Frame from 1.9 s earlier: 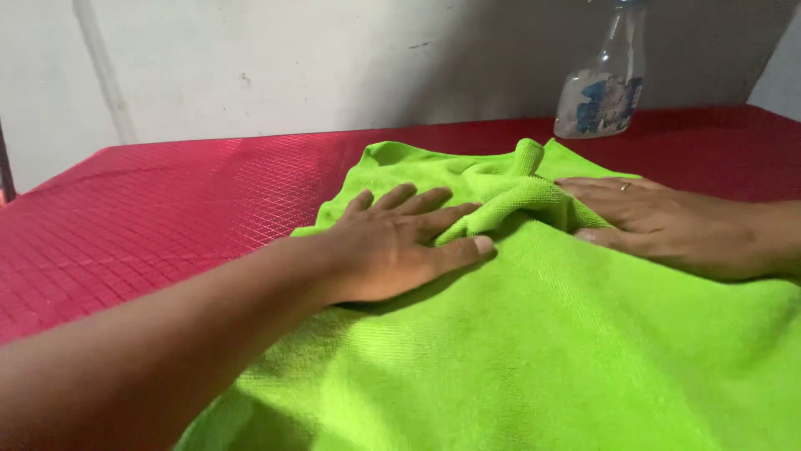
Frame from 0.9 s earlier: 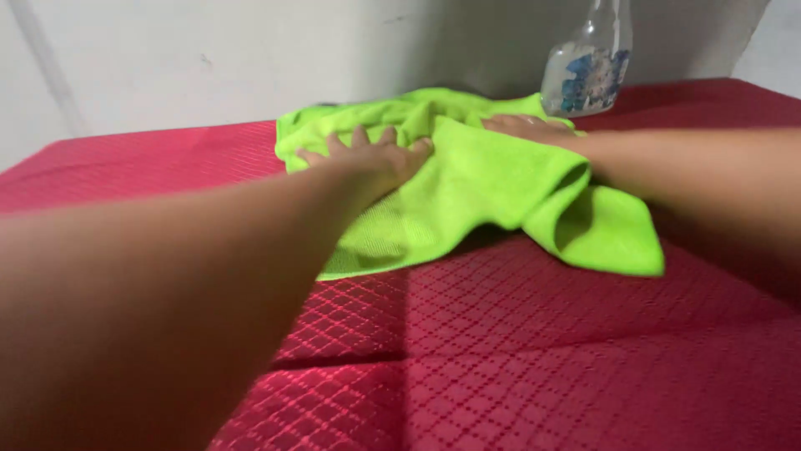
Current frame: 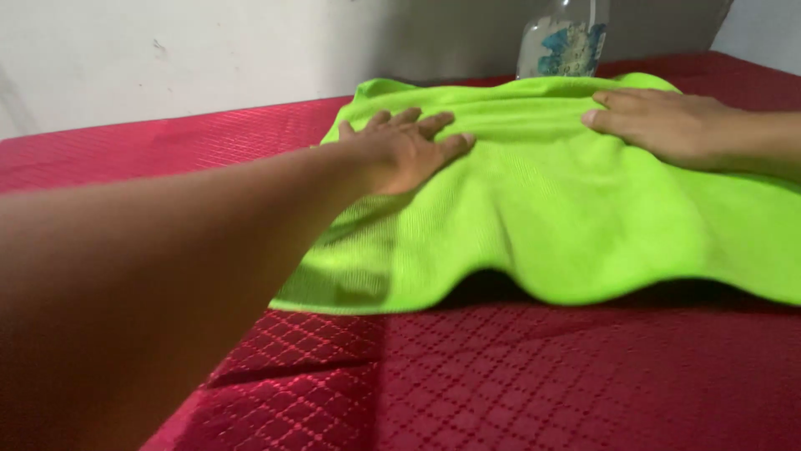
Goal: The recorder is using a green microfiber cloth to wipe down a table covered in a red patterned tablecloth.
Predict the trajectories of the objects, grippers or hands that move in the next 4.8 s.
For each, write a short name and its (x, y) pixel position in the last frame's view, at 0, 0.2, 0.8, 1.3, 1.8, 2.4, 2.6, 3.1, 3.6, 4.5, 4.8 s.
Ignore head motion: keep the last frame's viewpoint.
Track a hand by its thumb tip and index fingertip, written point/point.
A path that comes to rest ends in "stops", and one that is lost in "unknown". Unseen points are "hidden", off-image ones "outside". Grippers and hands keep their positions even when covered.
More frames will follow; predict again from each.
green microfiber cloth: (526, 194) (535, 171) (542, 239) (553, 245) (537, 168) (566, 201) (552, 237) (508, 221) (477, 161) (477, 234) (478, 245)
left hand: (475, 137)/(448, 108) (470, 118)/(449, 92) (498, 176)/(470, 147) (525, 180)/(506, 138) (494, 135)/(449, 84) (508, 150)/(476, 119) (518, 185)/(492, 147) (459, 148)/(437, 115) (442, 108)/(405, 93) (442, 193)/(427, 155) (422, 216)/(451, 176)
right hand: (592, 119)/(606, 92) (590, 103)/(606, 79) (571, 161)/(578, 128) (628, 160)/(608, 125) (562, 95)/(573, 66) (578, 123)/(601, 97) (592, 144)/(574, 129) (530, 145)/(504, 110) (462, 120)/(457, 96) (534, 174)/(504, 128) (531, 184)/(488, 139)

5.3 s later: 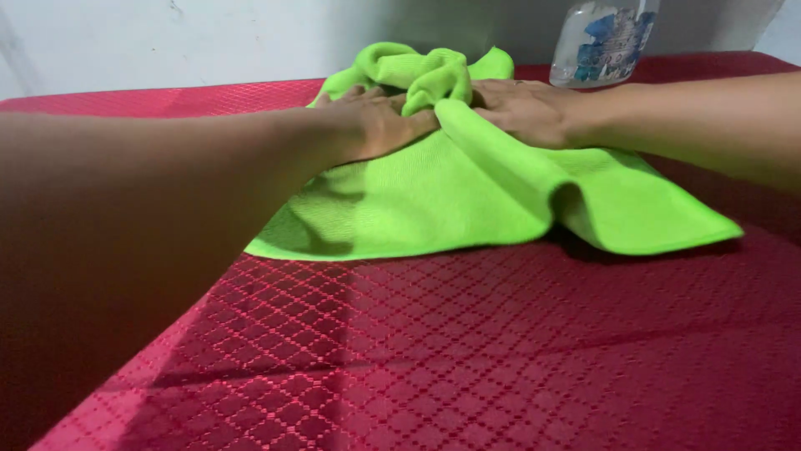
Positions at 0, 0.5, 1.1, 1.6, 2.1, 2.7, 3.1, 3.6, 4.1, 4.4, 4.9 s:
green microfiber cloth: (469, 163) (453, 170) (462, 225) (456, 190) (440, 146) (450, 217) (448, 240) (451, 156) (426, 141) (430, 179) (453, 246)
left hand: (449, 116)/(414, 93) (413, 126)/(364, 109) (419, 169)/(394, 137) (429, 133)/(409, 103) (425, 101)/(404, 90) (416, 149)/(371, 125) (415, 163)/(406, 137) (430, 109)/(405, 92) (398, 109)/(357, 99) (402, 134)/(361, 114) (420, 182)/(413, 144)
right hand: (462, 117)/(449, 85) (460, 130)/(478, 108) (492, 166)/(475, 128) (450, 135)/(438, 101) (441, 105)/(447, 94) (477, 171)/(468, 150) (488, 171)/(447, 129) (451, 119)/(437, 85) (444, 105)/(455, 89) (451, 124)/(461, 100) (463, 172)/(432, 130)

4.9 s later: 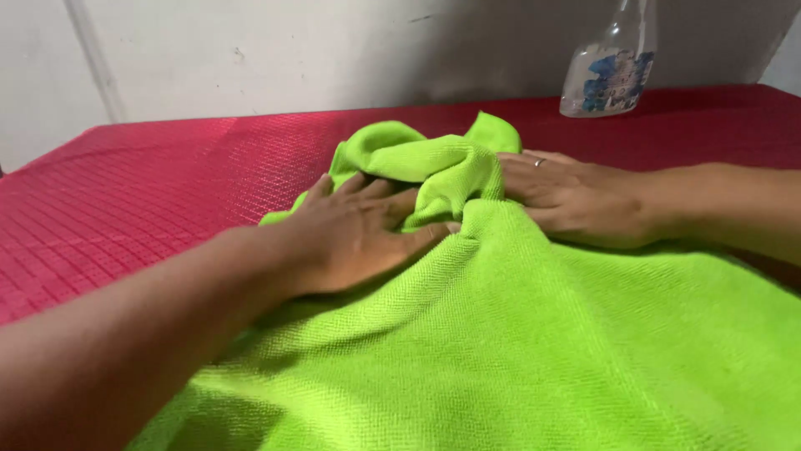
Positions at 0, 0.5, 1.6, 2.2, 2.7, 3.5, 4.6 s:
green microfiber cloth: (482, 294) (468, 213) (467, 278) (463, 246) (425, 205) (467, 286) (431, 211)
left hand: (450, 231)/(439, 184) (450, 157)/(415, 128) (439, 217)/(392, 178) (431, 185)/(408, 147) (402, 154)/(359, 137) (422, 213)/(382, 171) (383, 163)/(339, 142)
right hand: (494, 218)/(458, 169) (472, 180)/(446, 136) (475, 220)/(460, 164) (472, 180)/(440, 137) (436, 162)/(449, 132) (484, 203)/(454, 156) (465, 160)/(483, 133)

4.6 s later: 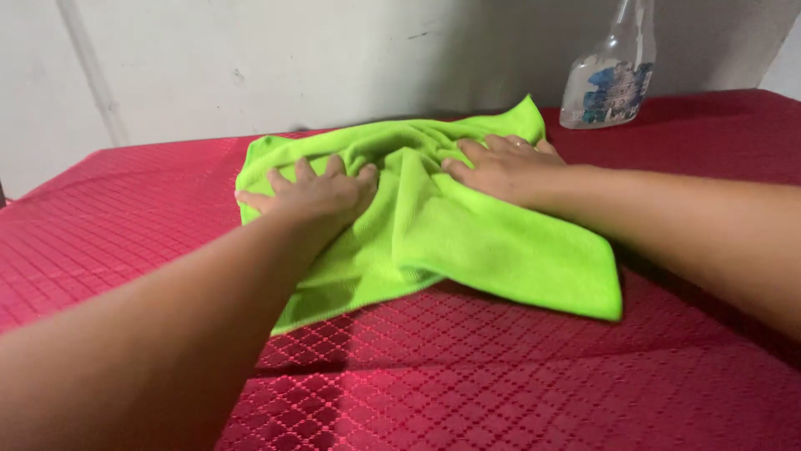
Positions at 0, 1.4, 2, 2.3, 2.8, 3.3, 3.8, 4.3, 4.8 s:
green microfiber cloth: (419, 213) (450, 204) (471, 273) (452, 259) (458, 202) (468, 254) (472, 282) (459, 209) (461, 254)
left hand: (373, 170)/(333, 153) (406, 169)/(370, 146) (428, 212)/(391, 179) (400, 221)/(407, 174) (418, 161)/(384, 141) (435, 201)/(399, 174) (439, 214)/(431, 184) (417, 173)/(383, 150) (430, 209)/(410, 175)
right hand: (448, 165)/(466, 141) (462, 172)/(456, 144) (489, 206)/(479, 164) (493, 192)/(460, 156) (457, 189)/(443, 142) (486, 216)/(472, 163) (484, 199)/(461, 159) (464, 181)/(459, 139) (491, 189)/(493, 154)

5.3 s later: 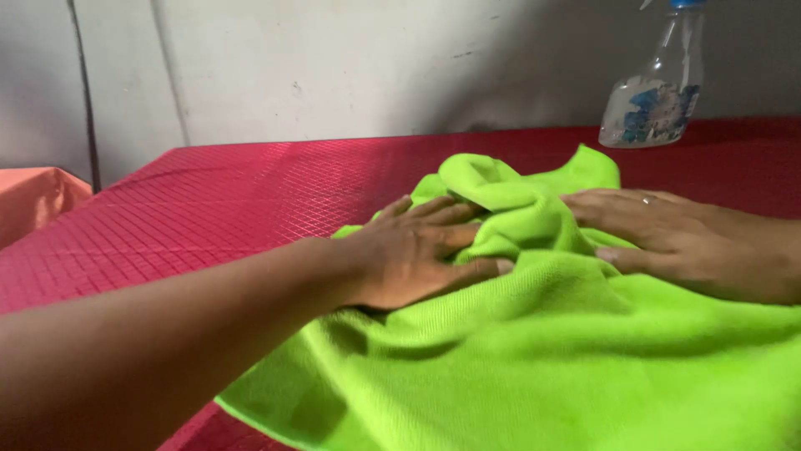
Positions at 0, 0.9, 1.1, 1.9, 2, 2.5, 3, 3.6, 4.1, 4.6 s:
green microfiber cloth: (538, 319) (511, 231) (528, 265) (548, 296) (550, 280) (525, 233) (551, 320) (558, 283) (526, 229) (537, 292)
left hand: (497, 273)/(513, 225) (485, 189)/(450, 166) (493, 207)/(452, 179) (536, 233)/(520, 188) (524, 226)/(507, 186) (501, 192)/(457, 165) (518, 244)/(465, 205) (509, 235)/(488, 193) (484, 187)/(448, 157) (484, 223)/(434, 191)
right hand: (590, 255)/(560, 206) (533, 186)/(544, 160) (550, 205)/(563, 172) (590, 264)/(542, 200) (567, 211)/(540, 170) (547, 193)/(553, 167) (625, 242)/(615, 200) (597, 221)/(567, 181) (567, 181)/(571, 156) (580, 229)/(584, 189)

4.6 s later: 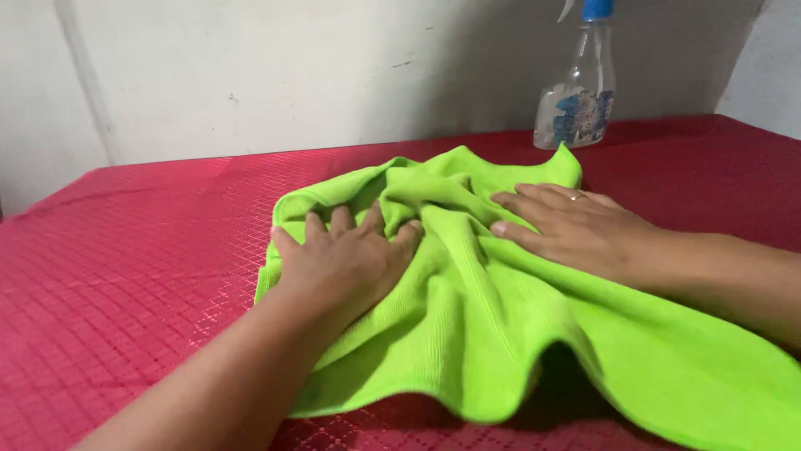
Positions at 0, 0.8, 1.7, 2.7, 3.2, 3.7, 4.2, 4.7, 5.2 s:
green microfiber cloth: (469, 288) (483, 257) (507, 322) (528, 241) (505, 330) (489, 301) (469, 235) (466, 311) (482, 337)
left hand: (416, 229)/(371, 202) (459, 213)/(428, 182) (459, 262)/(419, 211) (467, 199)/(425, 172) (440, 269)/(393, 252) (457, 231)/(428, 184) (435, 180)/(394, 158) (431, 234)/(400, 195) (444, 251)/(437, 212)
right hand: (501, 229)/(505, 192) (484, 205)/(469, 171) (592, 238)/(588, 222) (588, 182)/(620, 170) (601, 266)/(596, 210) (495, 223)/(474, 176) (459, 178)/(458, 165) (485, 222)/(483, 186) (502, 244)/(466, 189)

